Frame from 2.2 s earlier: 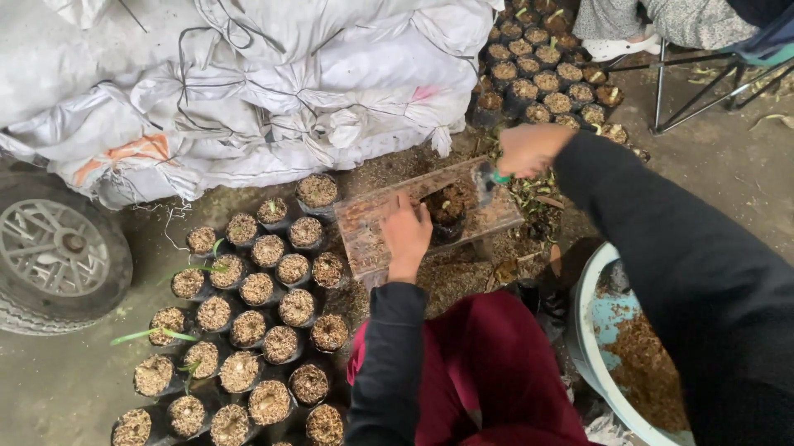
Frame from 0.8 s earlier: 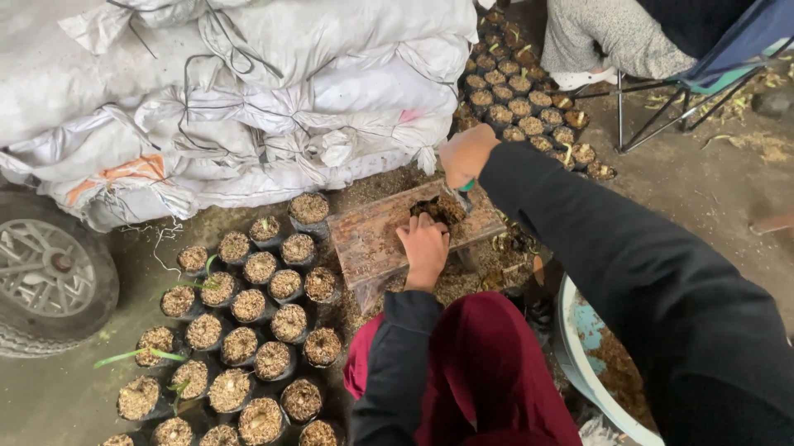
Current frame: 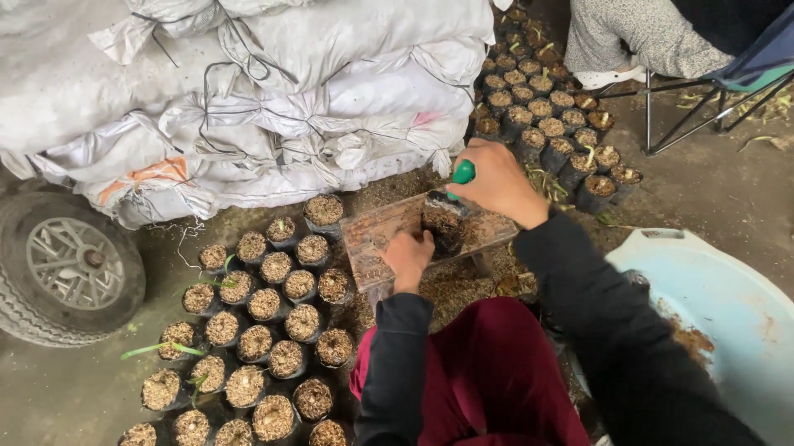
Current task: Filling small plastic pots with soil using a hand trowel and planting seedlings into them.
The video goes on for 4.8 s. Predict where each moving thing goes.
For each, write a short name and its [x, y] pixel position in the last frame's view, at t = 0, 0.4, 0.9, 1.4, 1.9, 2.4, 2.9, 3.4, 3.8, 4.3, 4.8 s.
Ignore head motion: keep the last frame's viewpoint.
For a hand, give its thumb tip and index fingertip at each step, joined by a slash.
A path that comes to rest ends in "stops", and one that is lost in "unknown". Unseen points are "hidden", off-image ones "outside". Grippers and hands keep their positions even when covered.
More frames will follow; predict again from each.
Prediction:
hand trowel with green handle: [453, 192] [472, 187] [459, 196] [455, 200] [467, 196] [457, 200] [440, 214] [530, 195] [490, 201] [461, 205] [456, 211]
left hand: [428, 229]/[422, 240] [425, 232]/[422, 241] [421, 232]/[419, 237] [420, 233]/[420, 239] [421, 232]/[419, 238] [422, 232]/[419, 240] [419, 236]/[416, 243] [406, 208]/[401, 215] [410, 206]/[397, 219] [417, 226]/[413, 235] [411, 231]/[413, 235]
right hand: [449, 182]/[460, 178] [472, 148]/[474, 186] [457, 163]/[462, 197] [452, 168]/[456, 198] [469, 163]/[469, 199] [456, 166]/[460, 199] [432, 187]/[439, 215] [544, 154]/[535, 181] [498, 167]/[493, 198] [463, 182]/[460, 212] [459, 182]/[457, 213]

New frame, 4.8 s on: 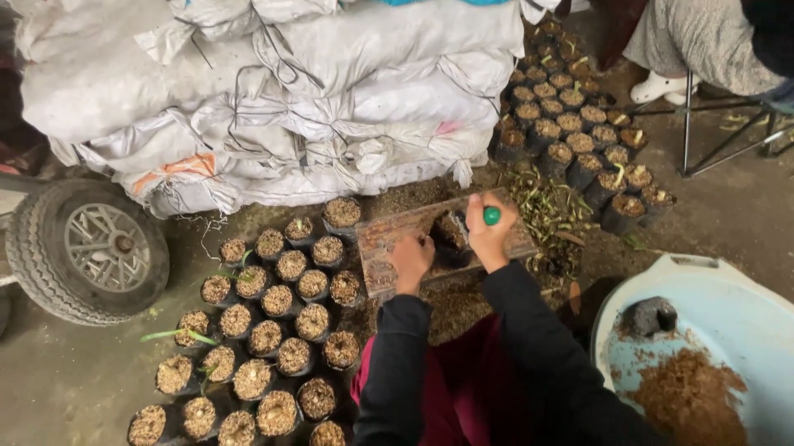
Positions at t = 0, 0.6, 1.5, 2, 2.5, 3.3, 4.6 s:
hand trowel with green handle: [471, 222] [472, 219] [504, 217] [478, 225] [492, 225] [475, 229] [573, 239]
left hand: [425, 238]/[427, 242] [428, 231]/[429, 240] [425, 219]/[409, 225] [437, 236]/[433, 253] [433, 241]/[433, 247] [439, 241]/[437, 243] [436, 216]/[416, 224]
right hand: [476, 192]/[472, 225] [480, 184]/[477, 216] [512, 183]/[506, 214] [480, 205]/[481, 235] [502, 199]/[500, 232] [480, 197]/[479, 226] [592, 213]/[573, 247]

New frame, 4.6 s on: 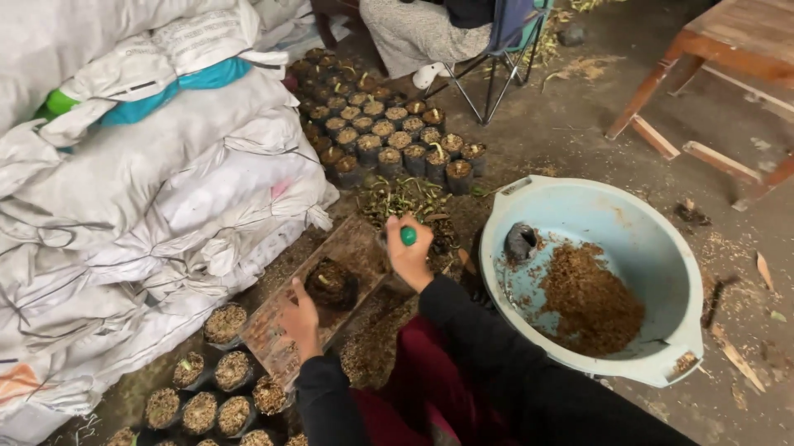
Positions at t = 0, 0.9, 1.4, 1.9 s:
hand trowel with green handle: [393, 239] [357, 245] [316, 274] [334, 267]
left hand: [293, 278]/[285, 294] [301, 284]/[298, 291] [317, 289]/[305, 307] [295, 296]/[301, 316]
right hand: [393, 211]/[398, 245] [364, 209]/[363, 241] [312, 249]/[324, 279] [333, 238]/[339, 270]

